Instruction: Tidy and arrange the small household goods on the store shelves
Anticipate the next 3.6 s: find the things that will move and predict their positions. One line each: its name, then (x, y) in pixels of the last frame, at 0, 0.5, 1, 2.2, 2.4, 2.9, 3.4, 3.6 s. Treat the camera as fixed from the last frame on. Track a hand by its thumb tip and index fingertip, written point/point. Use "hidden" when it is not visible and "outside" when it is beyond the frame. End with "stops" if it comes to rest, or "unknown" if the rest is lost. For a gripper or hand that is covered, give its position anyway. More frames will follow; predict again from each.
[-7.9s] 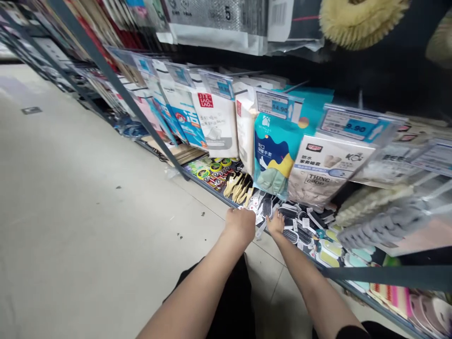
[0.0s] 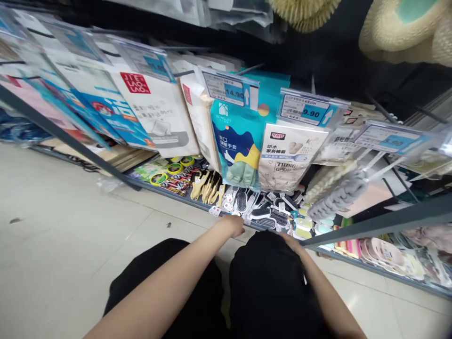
lavender scrub brush: (264, 223) (268, 219) (274, 220) (278, 222) (277, 222) (277, 220) (279, 222) (279, 223)
left hand: (244, 229)/(238, 226) (247, 226)/(244, 224) (258, 228)/(262, 225) (260, 224)/(258, 217) (256, 218)/(255, 214) (261, 229)/(258, 221) (260, 221)/(263, 214) (260, 218)/(264, 212)

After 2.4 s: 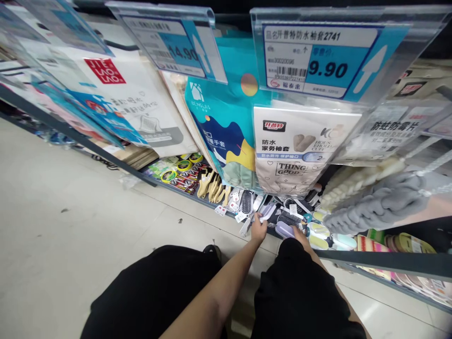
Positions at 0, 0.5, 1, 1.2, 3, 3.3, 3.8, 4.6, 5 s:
lavender scrub brush: (267, 212) (271, 219) (273, 216) (271, 223) (273, 227) (273, 228) (272, 228) (271, 220) (275, 218)
left hand: (263, 222)/(262, 217) (269, 233)/(266, 224) (267, 224)/(271, 217) (268, 222)/(272, 215) (266, 226)/(271, 220) (266, 226)/(272, 221) (266, 226)/(272, 221) (269, 227)/(270, 214) (270, 223)/(273, 212)
right hand: (288, 238)/(289, 227) (289, 236)/(290, 224) (291, 239)/(289, 230) (291, 239)/(290, 228) (291, 225)/(297, 221) (294, 225)/(296, 219) (296, 225)/(293, 224) (289, 233)/(286, 225) (285, 240)/(278, 230)

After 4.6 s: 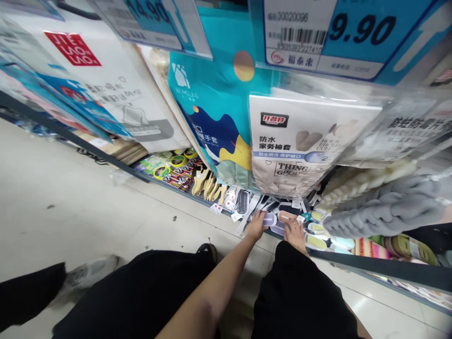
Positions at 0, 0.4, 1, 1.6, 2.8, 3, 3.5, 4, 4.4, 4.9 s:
white slatted brush with dark bristles: (242, 202) (242, 202) (242, 202) (242, 202) (242, 202) (242, 202) (242, 202) (236, 202) (240, 197) (237, 193)
left hand: (265, 227)/(267, 213) (267, 223)/(271, 211) (267, 223)/(274, 215) (269, 219)/(262, 211) (265, 223)/(272, 217) (265, 226)/(273, 218) (248, 231)/(244, 225) (242, 218)/(240, 217) (248, 211)/(243, 207) (270, 215)/(266, 214)
right hand: (286, 233)/(283, 225) (282, 240)/(275, 230) (289, 238)/(283, 228) stops

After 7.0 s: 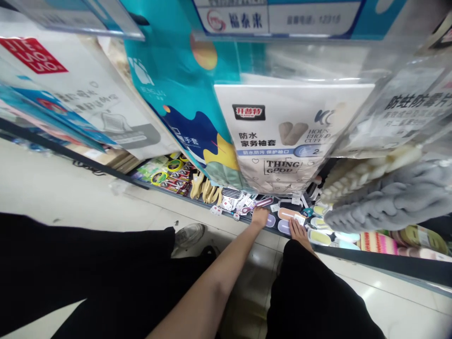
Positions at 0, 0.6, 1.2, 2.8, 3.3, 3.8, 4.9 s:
left hand: (266, 215)/(269, 215) (251, 201)/(250, 197) (234, 201)/(232, 191) (254, 209)/(257, 205) (242, 198)/(241, 196) (289, 210)/(291, 201) (272, 223)/(275, 210)
right hand: (294, 232)/(290, 221) (295, 232)/(292, 222) (294, 235)/(293, 221) outside/(292, 322) (292, 331)/(291, 312) (296, 324)/(295, 310) (281, 325)/(283, 311)

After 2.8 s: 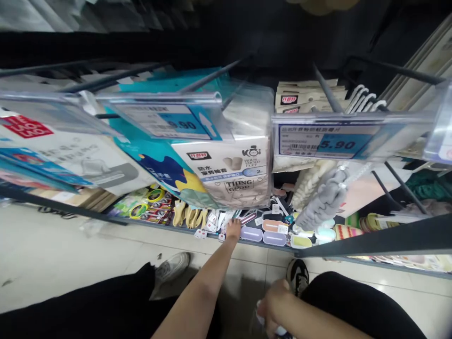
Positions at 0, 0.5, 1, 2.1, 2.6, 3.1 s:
lavender scrub brush: (251, 234) (251, 234) (251, 234) (252, 230) (245, 227) (251, 228)
left hand: (237, 225)/(241, 220) (225, 216)/(224, 214) (271, 220)/(271, 210) (256, 235)/(258, 222) (268, 225)/(266, 216) (263, 231)/(267, 220)
right hand: outside/(274, 324) (275, 333)/(273, 315) (278, 326)/(277, 312) (264, 329)/(265, 316) unknown

